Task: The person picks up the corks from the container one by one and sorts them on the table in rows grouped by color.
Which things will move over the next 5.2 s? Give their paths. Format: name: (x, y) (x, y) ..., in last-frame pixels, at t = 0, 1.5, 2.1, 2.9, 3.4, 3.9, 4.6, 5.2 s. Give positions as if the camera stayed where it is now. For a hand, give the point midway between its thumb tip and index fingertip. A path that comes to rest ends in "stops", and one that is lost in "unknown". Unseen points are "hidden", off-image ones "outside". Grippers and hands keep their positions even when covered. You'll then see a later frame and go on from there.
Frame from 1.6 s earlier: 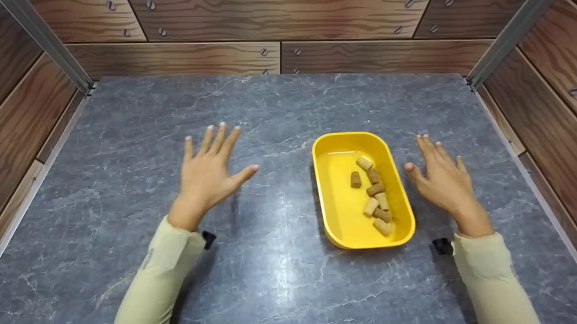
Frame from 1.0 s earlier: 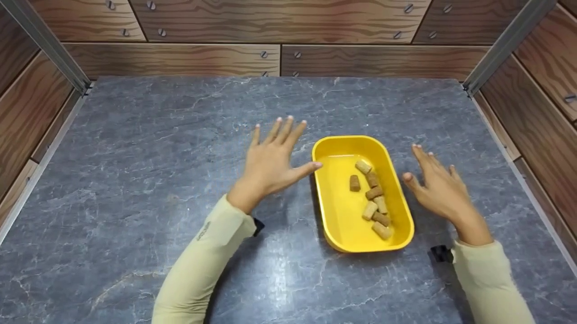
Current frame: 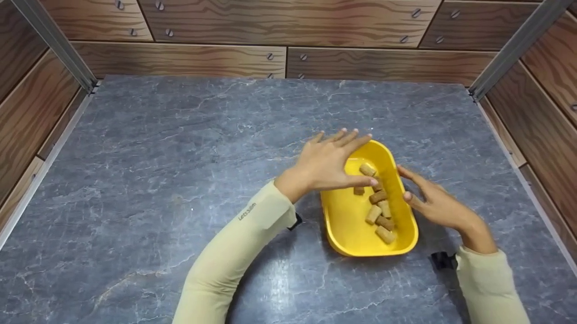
light tan cork: (373, 215) (375, 213) (375, 214) (371, 199) (325, 165) (290, 164) (282, 172) (283, 173)
left hand: (379, 163) (386, 216) (382, 218) (377, 206) (333, 173) (301, 172) (292, 180) (293, 181)

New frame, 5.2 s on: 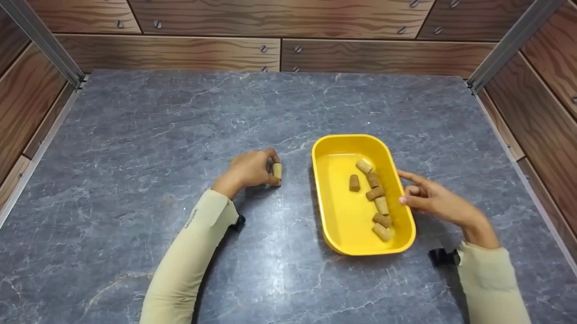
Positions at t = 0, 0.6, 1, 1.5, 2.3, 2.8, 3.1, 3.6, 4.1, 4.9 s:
dark brown cork: (354, 184) (354, 184) (354, 184) (354, 184) (356, 184) (356, 183) (358, 177) (326, 166) (297, 183) (277, 208)
left hand: (288, 178) (306, 168) (342, 166) (372, 179) (364, 187) (357, 192) (362, 186) (335, 176) (306, 193) (287, 216)

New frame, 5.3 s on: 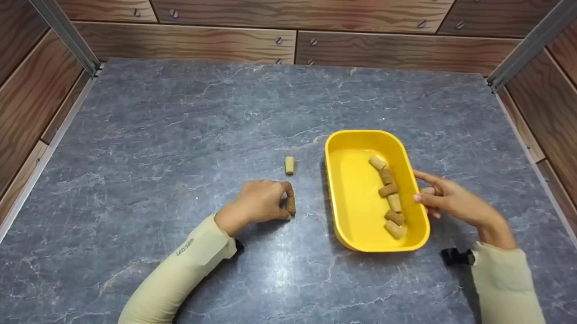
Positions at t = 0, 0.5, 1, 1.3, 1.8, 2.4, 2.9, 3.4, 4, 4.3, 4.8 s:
light tan cork: (394, 229) (394, 229) (394, 229) (394, 229) (394, 229) (394, 230) (394, 231) (388, 232) (373, 221) stops
left hand: (299, 213) (299, 213) (320, 199) (355, 198) (394, 215) (402, 236) (402, 239) (391, 234) (375, 225) stops

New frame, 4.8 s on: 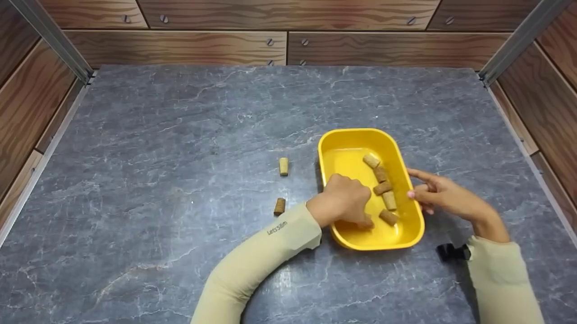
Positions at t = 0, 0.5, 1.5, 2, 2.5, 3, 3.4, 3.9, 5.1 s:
light tan cork: (367, 219) (365, 218) (360, 209) (357, 189) (309, 161) (270, 160) (263, 166) stops
left hand: (370, 221) (364, 218) (375, 211) (359, 194) (319, 166) (281, 167) (274, 173) (274, 173) (290, 211)

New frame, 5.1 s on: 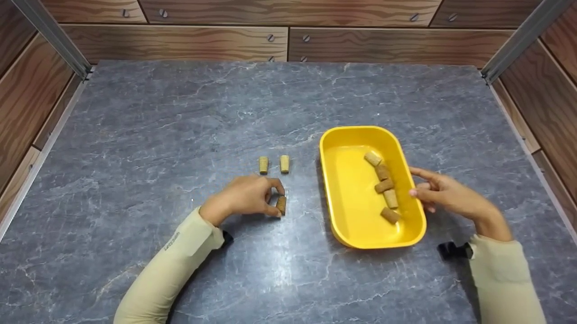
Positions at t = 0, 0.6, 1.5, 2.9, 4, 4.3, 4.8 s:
dark brown cork: (389, 215) (389, 215) (389, 215) (391, 217) (374, 213) (375, 213) (374, 207)
left hand: (291, 209) (296, 211) (363, 186) (396, 225) (375, 215) stops

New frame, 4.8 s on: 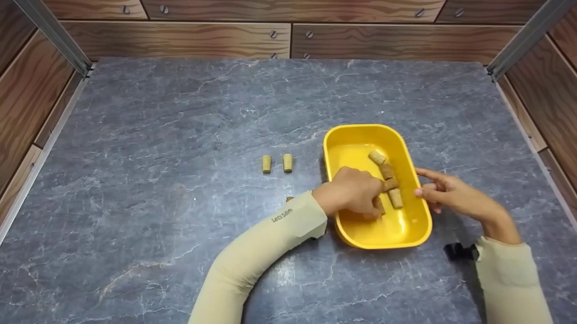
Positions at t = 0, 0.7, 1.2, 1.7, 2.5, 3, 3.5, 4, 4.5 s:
dark brown cork: (379, 206) (366, 191) (318, 182) (280, 189) (266, 205) stops
left hand: (383, 216) (369, 200) (324, 189) (288, 195) (274, 209) (276, 207) (307, 192) (358, 189) (392, 188)

